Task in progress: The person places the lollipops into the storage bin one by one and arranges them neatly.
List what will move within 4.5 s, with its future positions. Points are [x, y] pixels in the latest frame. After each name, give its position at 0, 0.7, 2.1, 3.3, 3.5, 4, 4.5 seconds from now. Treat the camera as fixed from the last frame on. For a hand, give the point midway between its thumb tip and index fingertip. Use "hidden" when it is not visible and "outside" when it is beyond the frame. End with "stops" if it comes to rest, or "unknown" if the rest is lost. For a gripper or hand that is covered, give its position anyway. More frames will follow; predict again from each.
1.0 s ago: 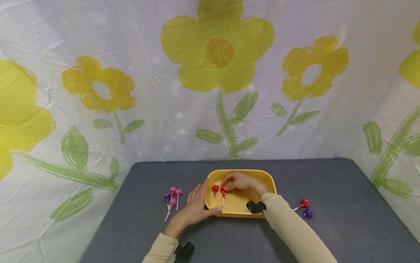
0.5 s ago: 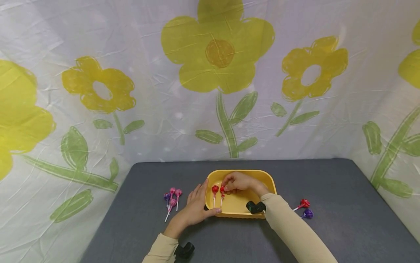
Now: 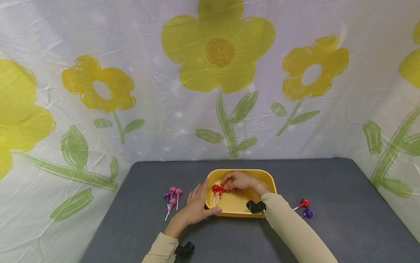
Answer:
right hand: [219, 187] [221, 186] [260, 170] [290, 190] [292, 193] [296, 197] [298, 201]

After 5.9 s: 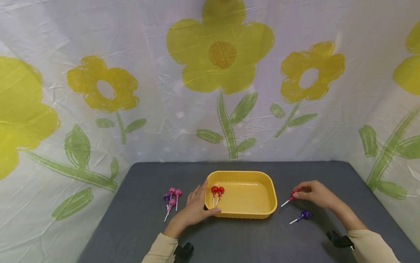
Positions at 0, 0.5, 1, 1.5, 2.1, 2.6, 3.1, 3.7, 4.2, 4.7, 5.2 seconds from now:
red lollipop: [291, 198] [279, 188] [269, 182] [253, 178] [240, 181] [233, 183] [232, 187] [231, 191] stops
right hand: [288, 195] [276, 182] [263, 176] [247, 172] [234, 175] [229, 178] [227, 182] [226, 186] stops

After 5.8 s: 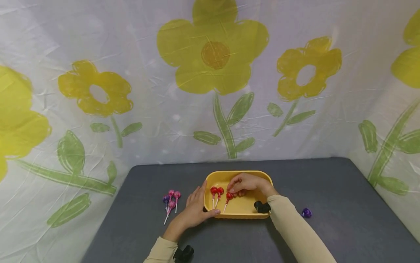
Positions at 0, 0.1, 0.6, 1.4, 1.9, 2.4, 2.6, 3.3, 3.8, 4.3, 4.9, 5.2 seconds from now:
right hand: [225, 191] [225, 192] [224, 192] [223, 189] [224, 190] [224, 190] [224, 191] [224, 191] [224, 189] [234, 179] [259, 186] [267, 195]

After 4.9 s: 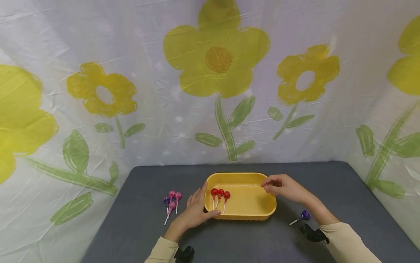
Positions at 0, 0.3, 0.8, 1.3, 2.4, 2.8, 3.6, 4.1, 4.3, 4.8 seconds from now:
purple lollipop: [303, 217] [303, 217] [303, 217] [303, 215] [300, 216] [298, 214] [296, 212] [292, 206] [289, 202] [286, 199]
right hand: [259, 187] [267, 196] [274, 202] [290, 202] [298, 212] [294, 209] [293, 209] [290, 204] [287, 200] [283, 194]

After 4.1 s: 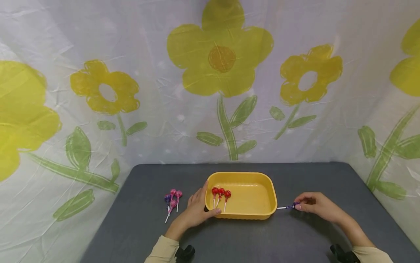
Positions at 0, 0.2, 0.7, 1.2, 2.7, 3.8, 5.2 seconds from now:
purple lollipop: [293, 206] [290, 202] [287, 199] [273, 191] [248, 186] [234, 175] [233, 188]
right hand: [291, 204] [288, 200] [284, 194] [270, 186] [247, 183] [233, 172] [228, 184]

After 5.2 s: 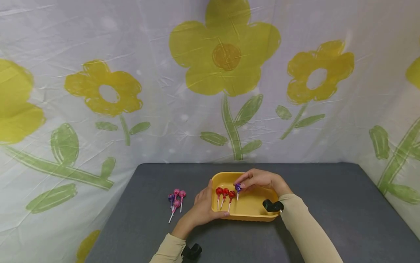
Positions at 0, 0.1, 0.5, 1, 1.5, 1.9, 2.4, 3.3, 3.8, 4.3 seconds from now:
purple lollipop: [238, 191] [239, 192] [240, 193] [240, 195] [241, 198] [241, 198] [241, 198] [239, 199] stops
right hand: [233, 185] [234, 186] [234, 188] [235, 190] [235, 192] [235, 193] stops

